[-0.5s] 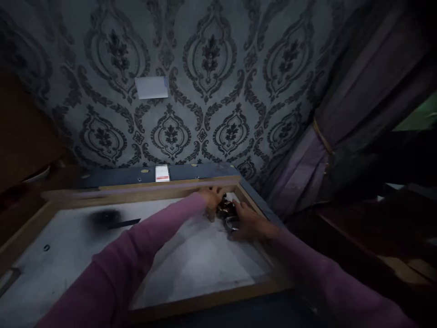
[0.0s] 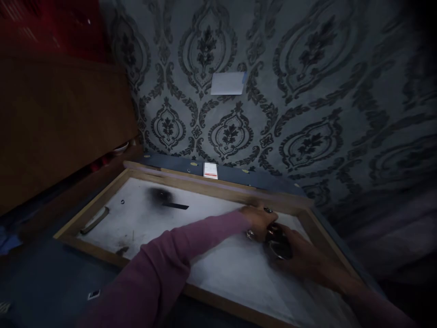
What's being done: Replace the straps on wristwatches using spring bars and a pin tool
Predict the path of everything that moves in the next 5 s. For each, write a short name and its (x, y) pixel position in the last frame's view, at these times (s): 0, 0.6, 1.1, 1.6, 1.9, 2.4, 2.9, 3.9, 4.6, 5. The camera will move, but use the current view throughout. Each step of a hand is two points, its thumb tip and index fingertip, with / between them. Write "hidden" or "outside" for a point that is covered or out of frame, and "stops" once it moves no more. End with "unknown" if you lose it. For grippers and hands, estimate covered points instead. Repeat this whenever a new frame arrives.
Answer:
bronze and dark wristwatch bundle: (274, 234) (219, 213) (139, 185) (138, 188) stops
square watch with grey strap: (279, 251) (221, 232) (139, 200) (114, 209) stops
small round white-dial watch with black strap: hidden hidden hidden (158, 207) (157, 206) (155, 204) (153, 203) (159, 202) (181, 210) (191, 213)
left hand: (258, 242)/(272, 225) (206, 224)/(218, 209) (134, 195)/(144, 186) (130, 185)/(142, 180) (164, 212)/(180, 213) (158, 205)/(164, 205) (152, 203)/(155, 200) (156, 201)/(154, 199) (179, 212)/(177, 205) (194, 215)/(190, 211)

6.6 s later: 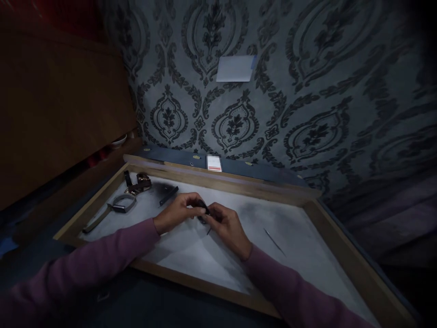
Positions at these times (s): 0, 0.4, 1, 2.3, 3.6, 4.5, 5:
left hand: (210, 212)/(205, 210) (212, 216)/(206, 211) (211, 214)/(206, 210) (207, 209)/(204, 216) (210, 213)/(202, 215) (213, 222)/(211, 211) (214, 227)/(209, 223)
right hand: (201, 213)/(206, 220) (206, 206)/(210, 212) (212, 206)/(212, 211) (202, 216)/(205, 217) (203, 212)/(207, 200) (208, 213)/(207, 198) (205, 215)/(205, 201)

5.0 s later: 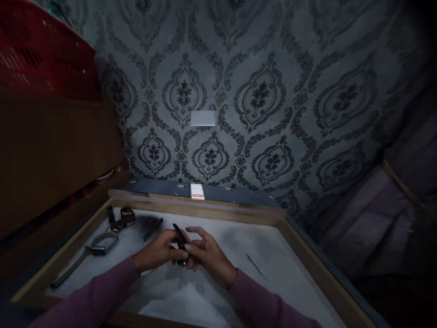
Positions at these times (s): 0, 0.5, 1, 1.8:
small round white-dial watch with black strap: (182, 248) (179, 246) (190, 243) (179, 258)
left hand: (193, 256)/(190, 254) (178, 223)/(174, 222) (183, 234)/(180, 236) (179, 249)/(177, 243)
right hand: (184, 244)/(186, 231) (186, 239)/(189, 242) (195, 227)/(199, 231) (216, 251)/(213, 249)

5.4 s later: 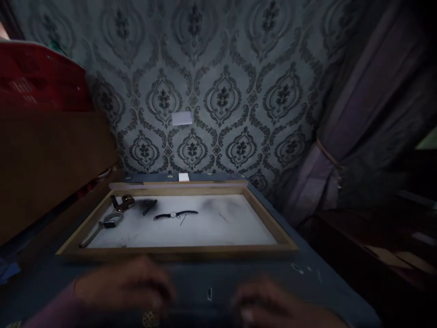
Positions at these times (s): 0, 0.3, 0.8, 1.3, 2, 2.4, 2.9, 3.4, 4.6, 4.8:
small round white-dial watch with black strap: (173, 215) (173, 215) (177, 213) (182, 212) (188, 214) (188, 210) (188, 208) (185, 207) (182, 204) (182, 204)
thin silver pin tool: (223, 217) (223, 217) (217, 212) (199, 200) (190, 207) (190, 200) (189, 196) (193, 195) (197, 188) (200, 189)
left hand: (161, 302)/(172, 308) (167, 210)/(171, 207) (172, 214)/(173, 213) (178, 212)/(180, 212) (183, 209)/(187, 209) (184, 208)/(186, 211) (189, 206)/(188, 211) (186, 203)/(184, 211) (181, 207)/(181, 212) (180, 208)/(179, 211)
right hand: (236, 306)/(228, 311) (228, 214)/(225, 216) (224, 216)/(223, 219) (199, 206)/(197, 206) (191, 213)/(193, 217) (189, 207)/(194, 213) (189, 204)/(193, 210) (192, 199)/(189, 199) (197, 192)/(197, 193) (199, 192)/(200, 194)

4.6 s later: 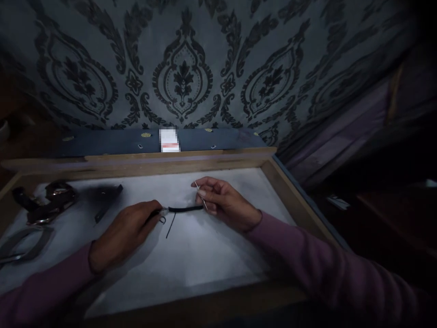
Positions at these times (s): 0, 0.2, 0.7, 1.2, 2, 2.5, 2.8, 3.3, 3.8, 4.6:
small round white-dial watch with black strap: (165, 210) (165, 211) (162, 206) (162, 210) (165, 214) (167, 218) (167, 218) (168, 219) (165, 212) (166, 209)
thin silver pin tool: (201, 195) (205, 194) (201, 197) (199, 203) (194, 208) (193, 211) (194, 209) (194, 207) (195, 204) (188, 212)
left hand: (163, 215)/(164, 217) (161, 214)/(160, 215) (156, 209)/(160, 211) (156, 209)/(162, 213) (167, 217)/(165, 222) (168, 220)/(166, 225) (169, 220)/(167, 226) (168, 223)/(166, 227) (166, 215)/(163, 218) (158, 212)/(165, 214)
right hand: (197, 193)/(193, 187) (200, 191)/(200, 189) (198, 195)/(197, 194) (194, 198)/(193, 198) (187, 205)/(188, 209) (187, 205)/(186, 208) (190, 204)/(189, 207) (190, 206)/(187, 201) (191, 209)/(190, 208) (185, 219)/(182, 216)

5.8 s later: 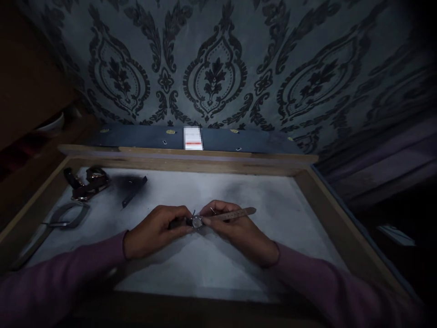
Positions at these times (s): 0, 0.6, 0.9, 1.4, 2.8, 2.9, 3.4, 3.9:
small round white-dial watch with black strap: (197, 222) (199, 221) (203, 214) (208, 207) (199, 219) (197, 221) (202, 216) (201, 218)
left hand: (194, 228)/(192, 231) (193, 225)/(190, 232) (194, 226)/(193, 224) (188, 212)/(184, 208) (198, 227)/(192, 235) (198, 228)/(192, 236) (184, 211)/(184, 218) (205, 229)/(206, 218)
right hand: (199, 219)/(200, 219) (199, 215)/(204, 228) (201, 213)/(206, 223) (206, 204)/(209, 212) (197, 219)/(202, 231) (197, 221)/(201, 233) (200, 213)/(204, 224) (201, 216)/(206, 228)

